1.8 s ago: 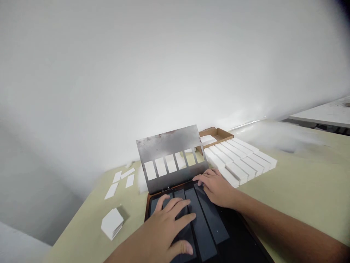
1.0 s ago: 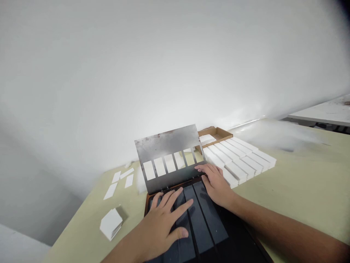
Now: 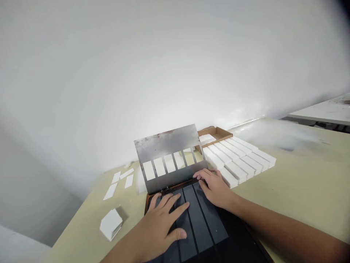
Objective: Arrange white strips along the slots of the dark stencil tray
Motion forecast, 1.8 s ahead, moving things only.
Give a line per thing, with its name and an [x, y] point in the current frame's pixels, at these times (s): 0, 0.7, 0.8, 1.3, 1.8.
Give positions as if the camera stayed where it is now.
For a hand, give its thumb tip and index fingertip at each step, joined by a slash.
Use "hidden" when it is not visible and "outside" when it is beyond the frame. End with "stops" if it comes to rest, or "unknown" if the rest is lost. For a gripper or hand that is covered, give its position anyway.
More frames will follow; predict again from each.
left hand: [185, 233]/[190, 204] [182, 225]/[187, 198] [175, 223]/[181, 198] [159, 232]/[168, 222] [158, 233]/[167, 223]

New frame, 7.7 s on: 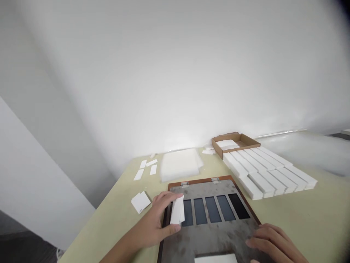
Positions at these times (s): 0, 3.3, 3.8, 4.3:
white rectangular strip: [177, 210] [197, 208] [214, 208] [215, 206]
left hand: [179, 226]/[180, 196] [196, 225]/[203, 197] [218, 228]/[219, 197] [210, 217]/[213, 191]

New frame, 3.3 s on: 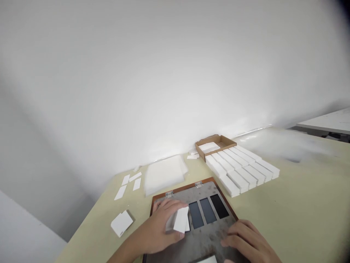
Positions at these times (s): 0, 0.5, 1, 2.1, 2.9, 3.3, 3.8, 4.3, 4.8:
white rectangular strip: [181, 219] [197, 215] [197, 213] [202, 203] [207, 209] stops
left hand: [180, 238]/[186, 207] [201, 236]/[201, 204] [192, 226]/[195, 198] [166, 235]/[174, 223] [168, 233]/[174, 222] [166, 233]/[174, 221] [165, 235]/[173, 222] stops

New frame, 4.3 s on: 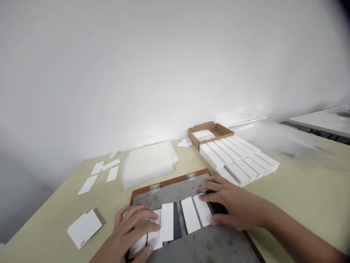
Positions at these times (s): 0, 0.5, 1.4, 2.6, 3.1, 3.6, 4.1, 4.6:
white rectangular strip: [167, 222] [166, 222] [166, 223] [172, 227] stops
left hand: [146, 244]/[158, 230] [145, 243]/[157, 230] [149, 243]/[159, 234] [149, 258]/[166, 244] outside/[172, 252] outside/[172, 237] outside/[169, 233] outside/[171, 234]
right hand: [211, 227]/[198, 202] [210, 225]/[195, 199] [198, 239]/[185, 208] [199, 237]/[188, 211] [200, 239]/[188, 214] [198, 238]/[186, 212] [176, 233]/[173, 205] [176, 234]/[172, 207]

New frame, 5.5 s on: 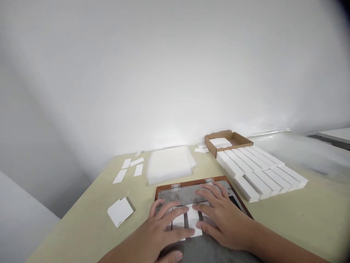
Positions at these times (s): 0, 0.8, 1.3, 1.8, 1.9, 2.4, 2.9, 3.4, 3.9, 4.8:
white rectangular strip: hidden [166, 229] [166, 229] [166, 229] [166, 229] [166, 226] [166, 225] [166, 224] [167, 225] [165, 222]
left hand: [176, 254]/[196, 233] [171, 232]/[184, 212] [171, 232]/[182, 217] [166, 231]/[181, 211] [166, 231]/[181, 211] [167, 228]/[180, 207] [166, 228]/[181, 206] [164, 230]/[180, 205] [163, 228]/[179, 205] [162, 223]/[174, 203]

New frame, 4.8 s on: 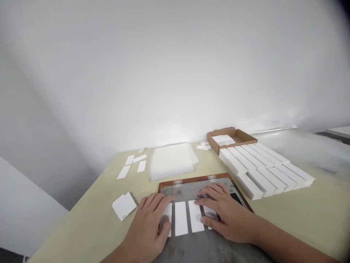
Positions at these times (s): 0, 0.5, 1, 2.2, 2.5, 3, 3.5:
left hand: [164, 217]/[176, 198] [164, 217]/[176, 200] [165, 218]/[177, 205] [165, 221]/[180, 208] [166, 221]/[181, 208] [167, 228]/[185, 223] outside
right hand: [203, 222]/[195, 207] [203, 222]/[195, 207] [203, 221]/[195, 208] [217, 199]/[218, 207] [214, 199]/[215, 206] [211, 237]/[202, 212] outside/[214, 262]

